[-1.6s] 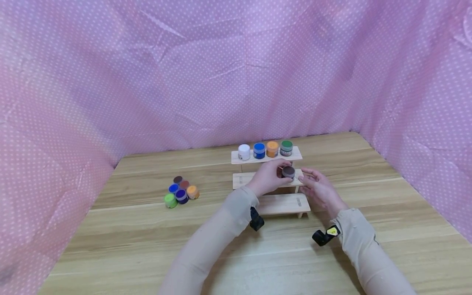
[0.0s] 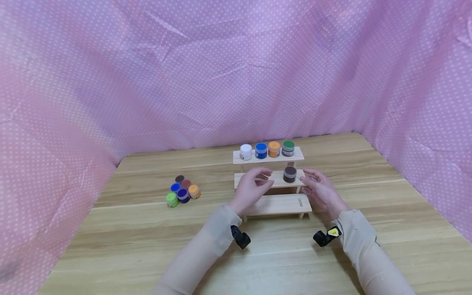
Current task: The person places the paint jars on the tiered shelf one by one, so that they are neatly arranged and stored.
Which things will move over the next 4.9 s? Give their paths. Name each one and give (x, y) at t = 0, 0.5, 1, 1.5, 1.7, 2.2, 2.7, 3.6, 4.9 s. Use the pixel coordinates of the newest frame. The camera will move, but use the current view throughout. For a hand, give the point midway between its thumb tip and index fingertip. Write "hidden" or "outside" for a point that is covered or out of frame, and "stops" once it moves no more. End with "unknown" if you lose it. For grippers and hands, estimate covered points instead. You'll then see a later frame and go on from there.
left hand: (272, 178) (263, 181) (253, 183) (233, 185) (221, 186) (200, 187) (184, 191) (169, 189) (170, 192)

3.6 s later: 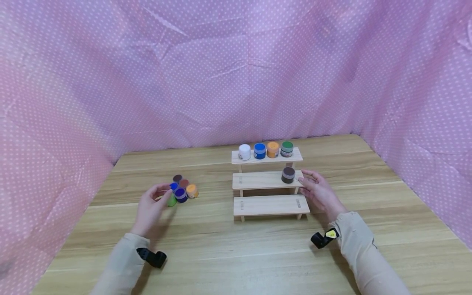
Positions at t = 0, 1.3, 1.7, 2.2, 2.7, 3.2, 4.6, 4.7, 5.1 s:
lime green paint jar: (170, 200) (170, 198) (169, 198) (170, 198) (171, 200) (171, 200) (166, 192) stops
left hand: (167, 189) (168, 191) (169, 194) (169, 198) (169, 200) (170, 200) (162, 190) stops

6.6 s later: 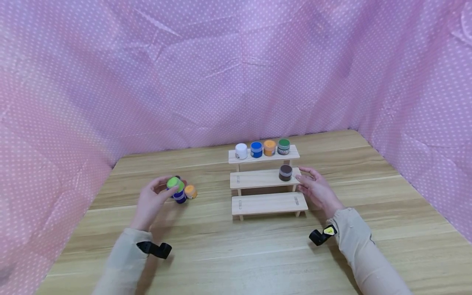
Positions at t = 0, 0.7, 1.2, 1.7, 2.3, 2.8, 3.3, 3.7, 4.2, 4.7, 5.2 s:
lime green paint jar: (176, 184) (196, 179) (210, 175) (224, 172) (238, 174) (251, 173) (262, 174) (268, 174) (272, 173) stops
left hand: (173, 182) (194, 176) (208, 171) (223, 169) (238, 172) (252, 171) (264, 172) (272, 172) (275, 172) stops

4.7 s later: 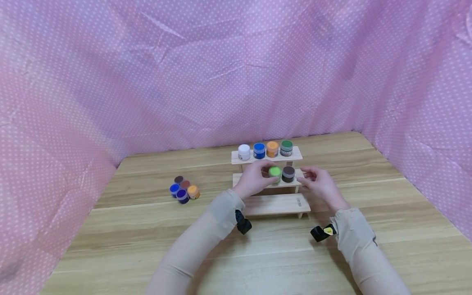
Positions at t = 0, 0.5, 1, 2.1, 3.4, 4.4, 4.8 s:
left hand: (278, 173) (278, 174) (278, 174) (262, 176) (237, 182) (206, 185) (192, 187)

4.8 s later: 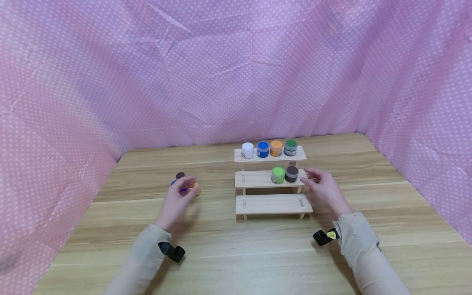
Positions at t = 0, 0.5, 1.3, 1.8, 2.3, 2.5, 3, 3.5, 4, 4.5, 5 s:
dark purple paint jar: (184, 193) (184, 193) (184, 193) (183, 192) (186, 194) (186, 195) (188, 198) (188, 198) (187, 193) (200, 178) (225, 170)
left hand: (195, 184) (185, 186) (177, 191) (179, 191) (181, 192) (183, 194) (186, 199) (186, 200) (184, 193) (198, 178) (225, 169)

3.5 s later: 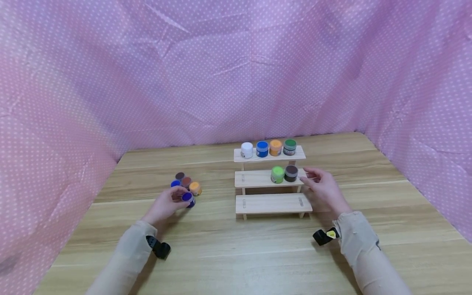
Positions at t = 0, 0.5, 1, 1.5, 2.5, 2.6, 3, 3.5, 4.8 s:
dark purple paint jar: (188, 199) (186, 194) (200, 179) (225, 171) (259, 173) stops
left hand: (186, 200) (184, 193) (197, 178) (225, 169) (261, 173) (262, 173) (263, 175) (264, 175) (240, 178)

